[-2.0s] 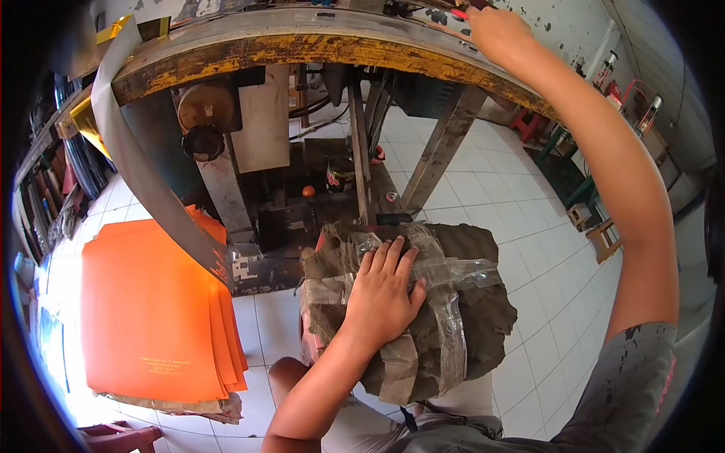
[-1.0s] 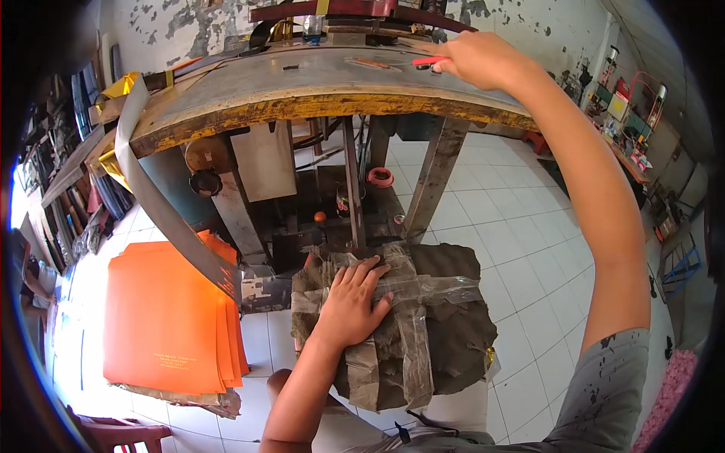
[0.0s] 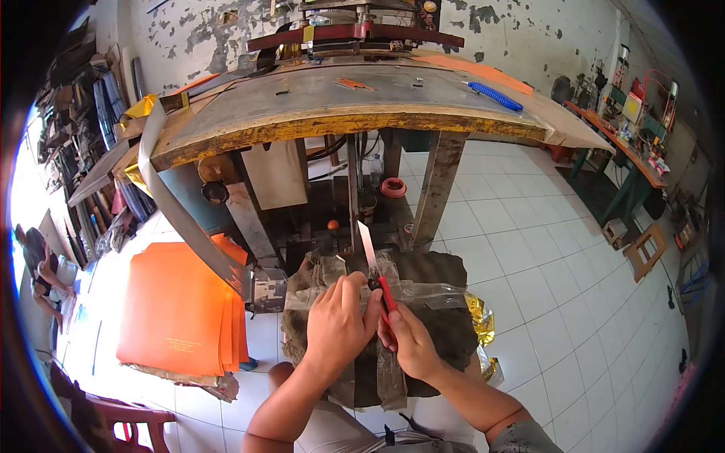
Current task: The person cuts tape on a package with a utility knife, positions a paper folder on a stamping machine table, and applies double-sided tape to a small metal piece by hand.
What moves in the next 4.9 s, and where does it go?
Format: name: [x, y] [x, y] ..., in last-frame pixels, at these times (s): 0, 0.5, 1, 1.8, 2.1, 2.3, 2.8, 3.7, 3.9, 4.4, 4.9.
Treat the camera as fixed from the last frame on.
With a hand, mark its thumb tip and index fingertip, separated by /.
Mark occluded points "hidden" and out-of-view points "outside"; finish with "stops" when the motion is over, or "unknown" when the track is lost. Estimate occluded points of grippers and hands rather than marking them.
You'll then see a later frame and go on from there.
red utility knife: [384, 288] [378, 292] [343, 280] [89, 157] [94, 167] hidden hidden hidden hidden hidden hidden
blue utility knife: [494, 96] [494, 96] [494, 96] [494, 96] [494, 96] [494, 96] [494, 96] [463, 99] [305, 251] [69, 141] [87, 147]
left hand: [380, 297]/[362, 281] [364, 283]/[357, 291] [348, 301]/[334, 288] [90, 158]/[85, 158] [92, 170]/[91, 164] [89, 169]/[85, 162] [83, 159]/[76, 153] [342, 303]/[343, 286] [301, 249]/[315, 222] [76, 148]/[71, 144] [88, 162]/[87, 167]
right hand: [392, 313]/[377, 317] [383, 320]/[373, 303] [356, 316]/[347, 275] [364, 324]/[365, 292] [363, 322]/[364, 290] [364, 320]/[364, 287] [365, 322]/[366, 289] [487, 107]/[466, 104] [340, 276]/[332, 255] [396, 319]/[394, 293] [396, 319]/[394, 293]

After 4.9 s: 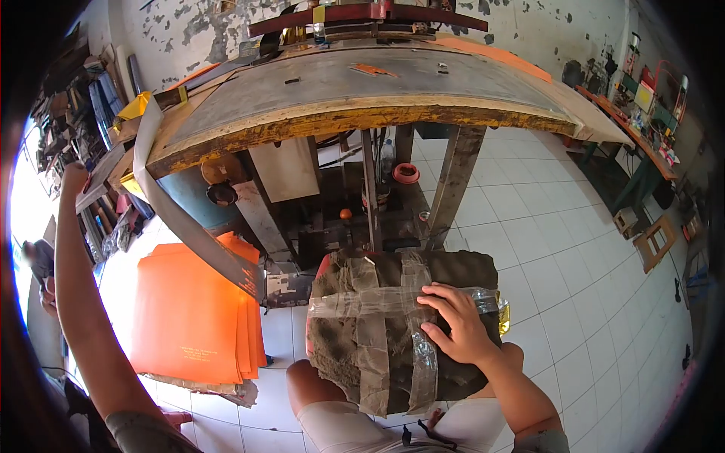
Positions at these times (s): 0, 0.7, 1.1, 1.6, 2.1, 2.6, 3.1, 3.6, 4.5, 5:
blue utility knife: [80, 156] [105, 159] [92, 179] stops
orange paper scraps: [373, 70] [373, 70] [373, 70] [382, 71] [501, 52] hidden hidden hidden hidden hidden
left hand: [84, 170]/[84, 175] [93, 160]/[94, 152] [191, 224]/[188, 209] [505, 253]/[496, 240] [487, 249]/[479, 249] [486, 246]/[478, 243] [487, 254]/[478, 251] [416, 292]/[413, 264] [350, 337]/[347, 320] [118, 277]/[114, 270]
right hand: [426, 327]/[423, 301] [425, 327]/[423, 301] [437, 164]/[443, 160] [410, 79]/[421, 78] [515, 55]/[516, 57] [470, 39]/[466, 44] [522, 96]/[519, 95] [508, 123]/[514, 99] stops

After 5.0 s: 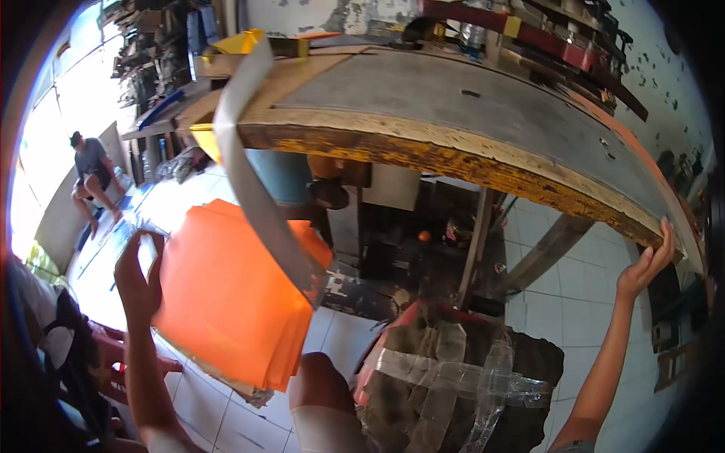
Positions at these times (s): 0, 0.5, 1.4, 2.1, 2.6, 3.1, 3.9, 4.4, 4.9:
blue utility knife: [159, 109] [165, 93] [636, 158] [594, 111] stops
left hand: [155, 248]/[152, 236] [158, 98]/[156, 91] [560, 370]/[567, 350] [550, 375]/[548, 359] [549, 376]/[548, 360] [548, 377]/[547, 361] [543, 376]/[546, 362] stops
right hand: [654, 247]/[663, 219] [654, 246]/[664, 222] [640, 172]/[636, 168] [596, 121]/[602, 127] [598, 120]/[604, 123] [599, 122]/[606, 126] [601, 123]/[609, 129] [603, 126]/[608, 147] [595, 121]/[603, 137]

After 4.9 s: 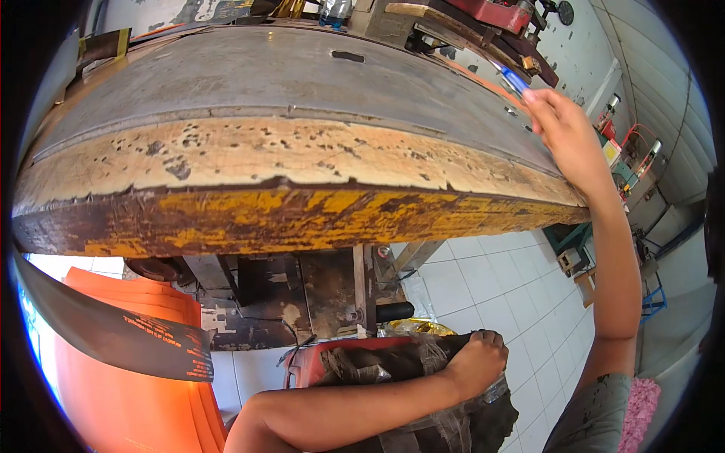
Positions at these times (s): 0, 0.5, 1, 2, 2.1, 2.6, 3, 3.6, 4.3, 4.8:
blue utility knife: [518, 84] [522, 86] [510, 79] [505, 74] [508, 78] [481, 60] [470, 54] [469, 54] [480, 58] [498, 68]
right hand: [524, 92]/[525, 109] [527, 96]/[527, 114] [520, 91]/[524, 114] [514, 85]/[522, 110] [517, 89]/[523, 111] [487, 69]/[492, 91] [482, 69]/[485, 87] [479, 68]/[484, 86] [483, 68]/[486, 88] [512, 82]/[514, 102]

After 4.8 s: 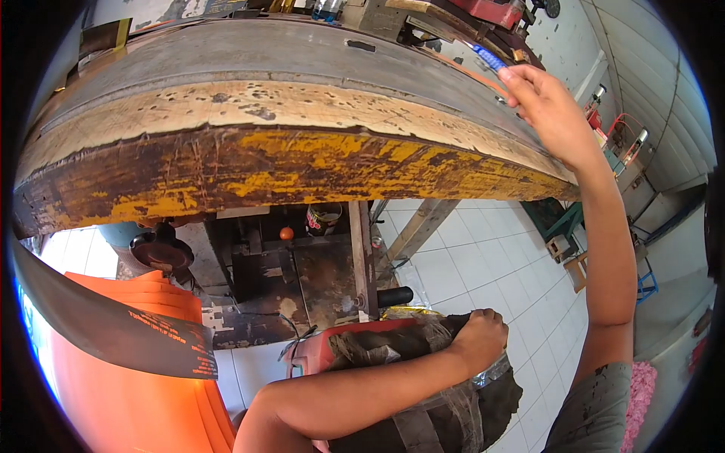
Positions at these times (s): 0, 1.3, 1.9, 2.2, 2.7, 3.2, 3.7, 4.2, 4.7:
blue utility knife: [492, 60] [507, 71] [520, 82] [524, 88] [515, 82] stops
right hand: [505, 73]/[506, 91] [519, 86]/[510, 95] [529, 94]/[522, 102] [533, 99]/[524, 106] [529, 95]/[519, 104] [524, 90]/[515, 101] [525, 92]/[514, 101] [526, 96]/[513, 99] [526, 92]/[518, 107]

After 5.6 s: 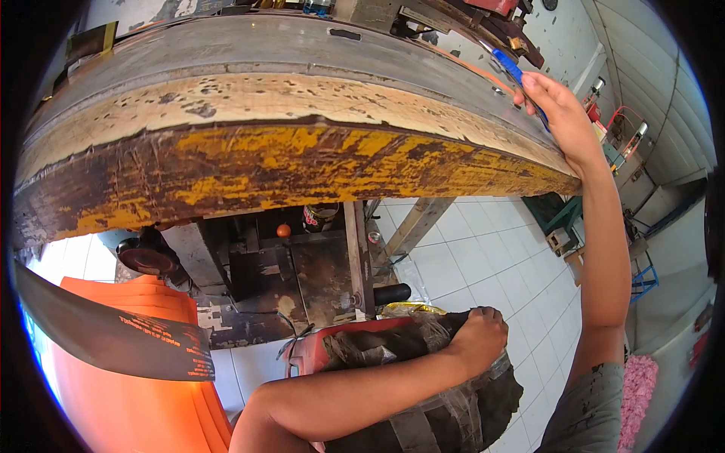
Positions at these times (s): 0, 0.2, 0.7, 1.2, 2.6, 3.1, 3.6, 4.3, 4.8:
blue utility knife: [511, 69] [515, 72] [511, 69] [505, 65] [507, 66] [497, 61] [510, 64] [497, 55] [482, 46]
right hand: [521, 76]/[512, 90] [526, 80]/[515, 95] [524, 79]/[514, 93] [519, 77]/[508, 86] [518, 77]/[510, 90] [510, 74]/[502, 86] [524, 74]/[514, 86] [512, 66]/[500, 73] [498, 61]/[491, 67]

